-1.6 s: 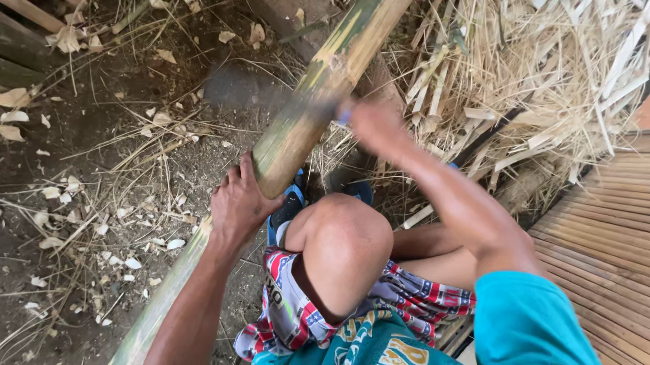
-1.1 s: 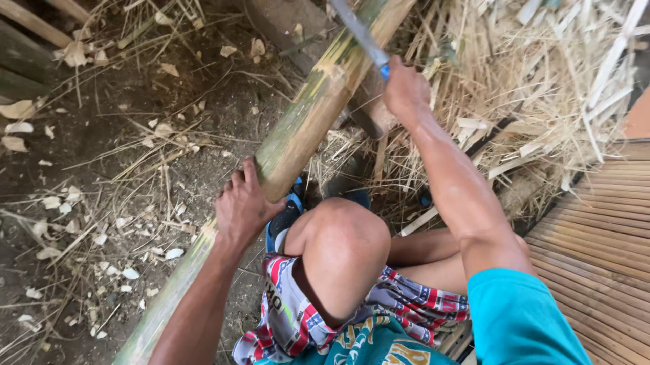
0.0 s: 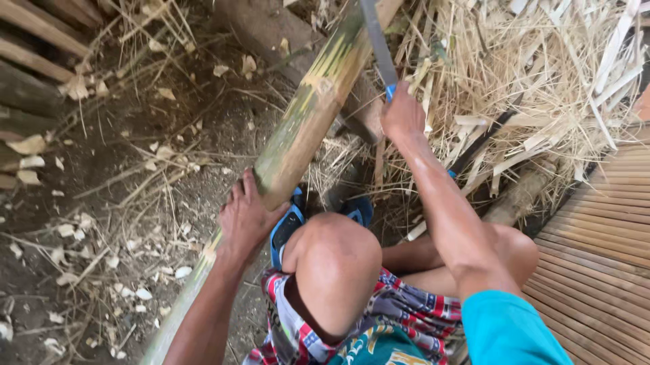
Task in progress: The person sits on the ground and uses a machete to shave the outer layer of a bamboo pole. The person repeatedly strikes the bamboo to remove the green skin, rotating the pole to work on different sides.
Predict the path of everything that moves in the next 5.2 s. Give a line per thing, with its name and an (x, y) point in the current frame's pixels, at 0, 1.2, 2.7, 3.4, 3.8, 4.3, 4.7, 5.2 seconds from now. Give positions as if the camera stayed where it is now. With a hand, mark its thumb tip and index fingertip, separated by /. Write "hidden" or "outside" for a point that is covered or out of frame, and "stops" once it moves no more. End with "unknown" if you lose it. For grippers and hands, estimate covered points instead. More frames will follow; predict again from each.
long green bamboo pole: (278, 172) (277, 157) (253, 169) (248, 172) (246, 178) (265, 177) (269, 173) (273, 173)
machete with blue handle: (381, 51) (352, 59) (283, 65) (248, 131) (247, 153) (250, 132) (274, 101) (263, 133)
left hand: (292, 206)/(245, 164) (271, 192)/(244, 146) (257, 201)/(225, 155) (246, 201)/(230, 166) (245, 195)/(233, 158) (277, 210)/(236, 161) (282, 211)/(235, 164) (284, 213)/(239, 162)
right hand: (391, 100)/(399, 91) (365, 119)/(382, 101) (330, 103)/(332, 113) (316, 129)/(327, 140) (318, 146)/(312, 139) (319, 157)/(314, 139) (345, 133)/(342, 130) (339, 137)/(332, 133)

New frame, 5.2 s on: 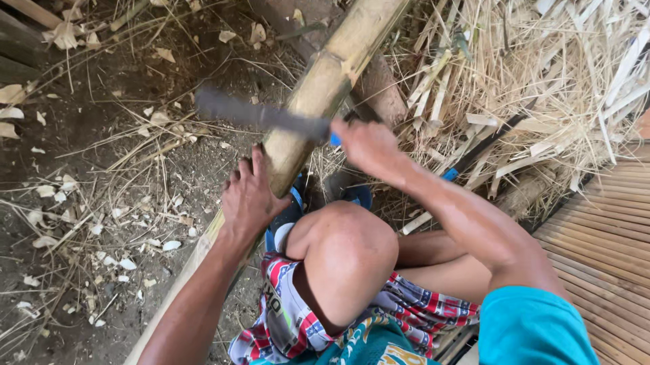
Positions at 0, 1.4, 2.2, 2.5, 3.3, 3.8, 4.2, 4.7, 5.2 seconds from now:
long green bamboo pole: (283, 160) (283, 167) (275, 167) (272, 168) (280, 175) (287, 165) (288, 167) (278, 169) (278, 171)
machete with blue handle: (276, 119) (347, 66) (334, 61) (356, 53) (271, 154) (289, 120) (341, 48) (347, 64) (336, 55)
left hand: (290, 202)/(250, 145) (273, 194)/(261, 163) (277, 198)/(247, 154) (276, 199)/(247, 154) (288, 200)/(250, 153) (292, 200)/(256, 152) (297, 199)/(256, 149) (270, 187)/(255, 160) (284, 200)/(249, 155)
right hand: (353, 131)/(346, 126) (382, 123)/(391, 111) (384, 115)/(383, 107) (378, 98)/(379, 90) (344, 148)/(337, 146) (362, 127)/(360, 129) (392, 94)/(385, 80) (391, 123)/(396, 106) (377, 101)/(376, 93)

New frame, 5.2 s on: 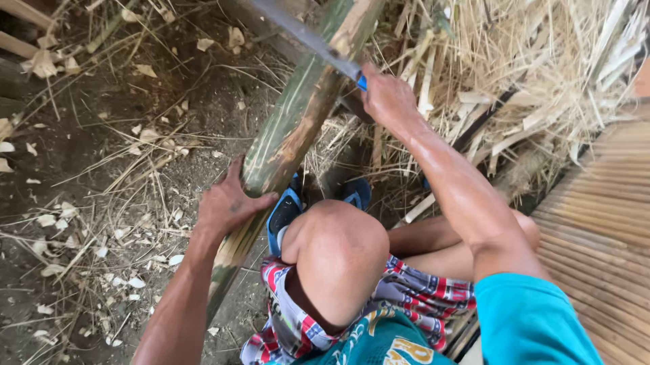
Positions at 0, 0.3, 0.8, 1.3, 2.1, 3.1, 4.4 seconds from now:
long green bamboo pole: (269, 169) (269, 167) (267, 171) (269, 166) (265, 167) (266, 167) (263, 181)
machete with blue handle: (315, 43) (294, 67) (308, 50) (343, 36) (306, 55) (279, 92) (256, 163)
left hand: (277, 198)/(238, 156) (278, 199)/(240, 156) (274, 197)/(237, 158) (276, 196)/(237, 156) (262, 203)/(235, 164) (275, 206)/(237, 160) (272, 197)/(231, 153)
right hand: (362, 87)/(361, 79) (362, 93)/(361, 96) (360, 93)/(360, 95) (375, 83)/(376, 69) (361, 112)/(365, 102) (358, 99)/(355, 101) (328, 139)/(329, 134)

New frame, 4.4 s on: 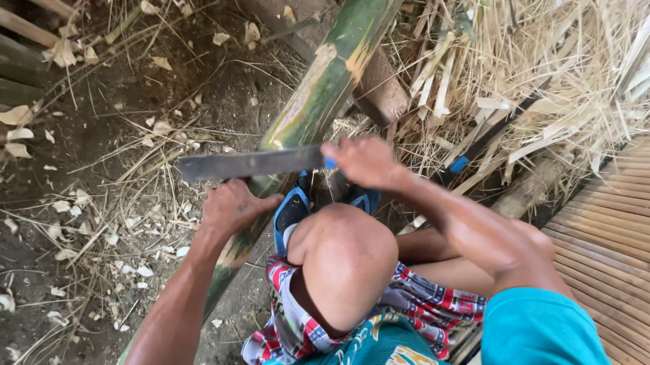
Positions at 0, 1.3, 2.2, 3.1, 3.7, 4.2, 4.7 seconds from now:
long green bamboo pole: (272, 180) (275, 170) (278, 168) (234, 130) (267, 130) (254, 156) (251, 175)
machete with blue handle: (266, 162) (314, 50) (316, 61) (351, 38) (346, 39) (334, 53) (246, 151)
left hand: (281, 197)/(242, 152) (280, 204)/(243, 150) (286, 207)/(246, 155) (329, 68)/(283, 8) (283, 158)/(239, 113) (268, 190)/(226, 144) (268, 203)/(218, 171)
right hand: (338, 142)/(340, 137) (363, 100)/(372, 107) (380, 101)/(379, 95) (378, 104)/(387, 91) (368, 103)/(385, 88) (362, 109)/(378, 91) (320, 135)/(315, 126)

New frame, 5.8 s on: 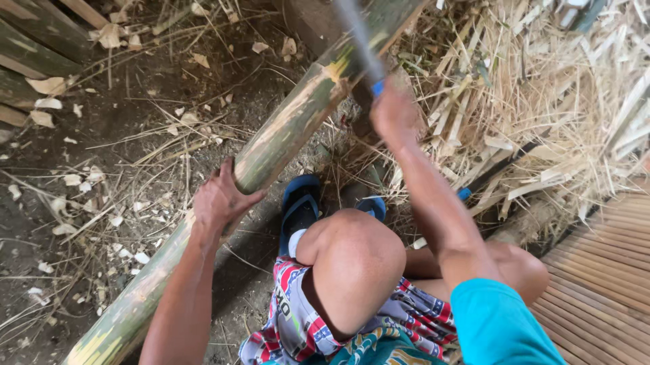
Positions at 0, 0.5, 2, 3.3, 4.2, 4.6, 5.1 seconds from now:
long green bamboo pole: (252, 170) (251, 172) (288, 169) (279, 158) (277, 157) (282, 160) (288, 160)
machete with blue handle: (363, 43) (378, 47) (291, 127) (318, 72) (310, 68) (369, 43) (328, 68)
left hand: (266, 196)/(227, 160) (263, 196)/(230, 163) (287, 206)/(257, 163) (289, 190)/(253, 144) (284, 186)/(250, 147) (290, 190)/(254, 149) (296, 189)/(261, 150)
right hand: (376, 101)/(378, 93) (382, 90)/(377, 95) (355, 149)/(358, 143) (361, 130)/(363, 115) (365, 111)/(366, 107) (396, 94)/(397, 94) (377, 112)/(375, 114)

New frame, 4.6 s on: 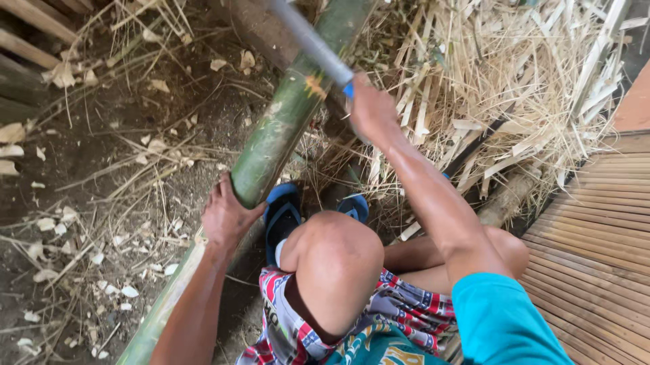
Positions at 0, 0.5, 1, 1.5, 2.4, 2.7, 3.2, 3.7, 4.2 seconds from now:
long green bamboo pole: (253, 178) (259, 177) (263, 177) (266, 173) (265, 170) (257, 177) (252, 179) (250, 182) (256, 181)
machete with blue handle: (320, 51) (284, 81) (292, 78) (269, 132) (319, 70) (270, 97) (251, 138) (247, 157) (256, 129)
right hand: (355, 96)/(357, 96) (339, 116)/(339, 119) (347, 123)/(344, 112) (337, 125)/(335, 122) (348, 121)/(362, 111) (320, 147)/(326, 137) (317, 150)/(316, 139) (316, 147)/(313, 144) (325, 149)/(321, 140)

